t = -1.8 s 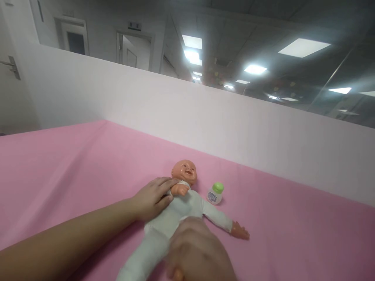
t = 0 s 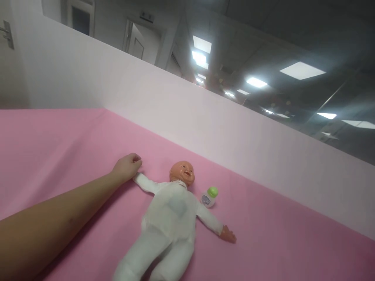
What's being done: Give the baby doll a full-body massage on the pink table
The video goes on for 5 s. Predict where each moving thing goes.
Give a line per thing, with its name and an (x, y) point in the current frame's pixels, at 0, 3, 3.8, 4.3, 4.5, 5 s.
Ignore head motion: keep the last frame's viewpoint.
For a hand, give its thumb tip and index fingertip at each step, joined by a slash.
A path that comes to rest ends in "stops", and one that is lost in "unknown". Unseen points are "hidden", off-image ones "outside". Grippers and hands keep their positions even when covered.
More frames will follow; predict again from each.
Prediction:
baby doll with white cloth body: (171, 214) (177, 224) (183, 221) (177, 200) (175, 200) (178, 204)

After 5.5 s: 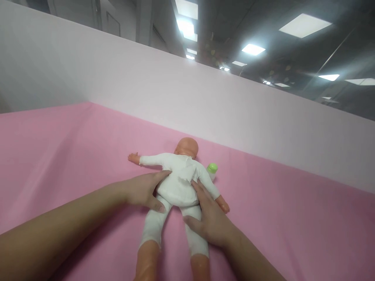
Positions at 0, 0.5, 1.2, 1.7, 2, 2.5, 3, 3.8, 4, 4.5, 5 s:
baby doll with white cloth body: (179, 185) (178, 186) (177, 195) (176, 195) (176, 195) (177, 195) (177, 195) (177, 194) (178, 194) (180, 195) (180, 200)
left hand: (165, 211)/(174, 173) (180, 210)/(176, 205) (175, 195)/(177, 185) (173, 182)/(174, 182) (171, 182)/(173, 178) (175, 194)/(180, 178) (173, 196)/(172, 201) (167, 183)/(172, 180) (167, 184)/(167, 188) (178, 219)/(174, 228) (175, 208)/(175, 214)
right hand: (189, 218)/(193, 181) (194, 205)/(194, 202) (186, 215)/(190, 217) (187, 213)/(189, 215) (187, 210)/(184, 196) (187, 211)/(184, 187) (188, 207)/(185, 190) (191, 207)/(191, 187) (189, 214)/(185, 198) (184, 221)/(191, 228) (187, 218)/(182, 218)

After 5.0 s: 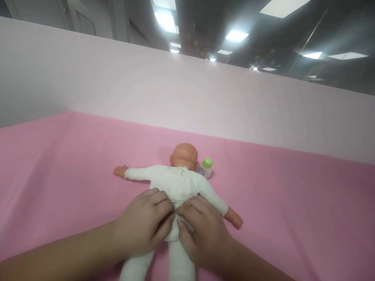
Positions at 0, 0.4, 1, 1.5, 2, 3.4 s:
baby doll with white cloth body: (174, 205) (173, 203) (174, 204) (170, 215) stops
left hand: (169, 215)/(170, 220) (167, 211)/(171, 218) (167, 215)/(175, 211) (169, 212)/(170, 219) (170, 211)/(175, 208) (169, 213)/(180, 185)
right hand: (183, 223)/(178, 223) (183, 219)/(177, 217) (186, 219)/(176, 210) (182, 218)/(177, 218) (181, 215)/(175, 204) (182, 212)/(180, 187)

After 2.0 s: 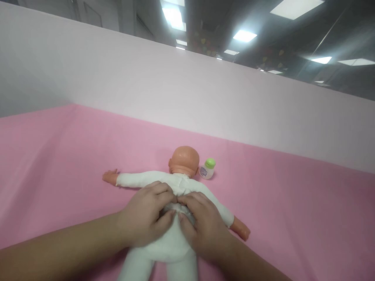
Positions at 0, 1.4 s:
left hand: (171, 211)/(176, 208) (170, 212)/(182, 185)
right hand: (182, 215)/(176, 204) (183, 212)/(182, 187)

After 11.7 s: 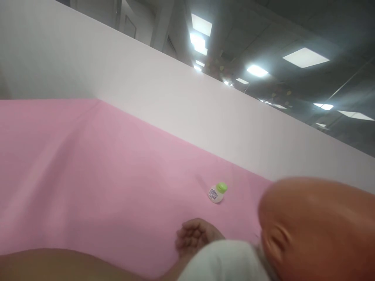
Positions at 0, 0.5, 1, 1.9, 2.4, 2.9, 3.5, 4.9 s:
baby doll with white cloth body: hidden hidden (202, 210) (181, 227) (178, 228) (175, 225) stops

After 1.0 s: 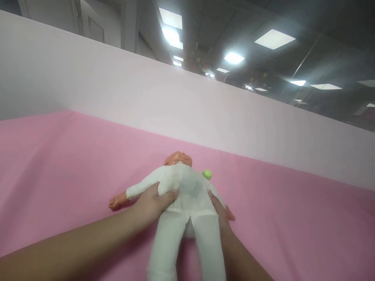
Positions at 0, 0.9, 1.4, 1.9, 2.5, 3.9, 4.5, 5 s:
baby doll with white cloth body: (186, 199) (168, 220) (164, 222) (166, 220) (168, 222) (165, 221) stops
left hand: (177, 190)/(179, 189) (163, 201)/(158, 208) (167, 167)/(168, 168) (172, 165)/(171, 156) (174, 163)/(172, 156) (174, 163)/(172, 158) (168, 163)/(170, 156) (168, 163)/(169, 155)
right hand: (205, 191)/(187, 195) (183, 215)/(185, 215) (184, 196)/(186, 182) (180, 163)/(179, 159) (182, 164)/(182, 160) (176, 165)/(181, 160) (181, 166)/(181, 157) (181, 168)/(181, 157)

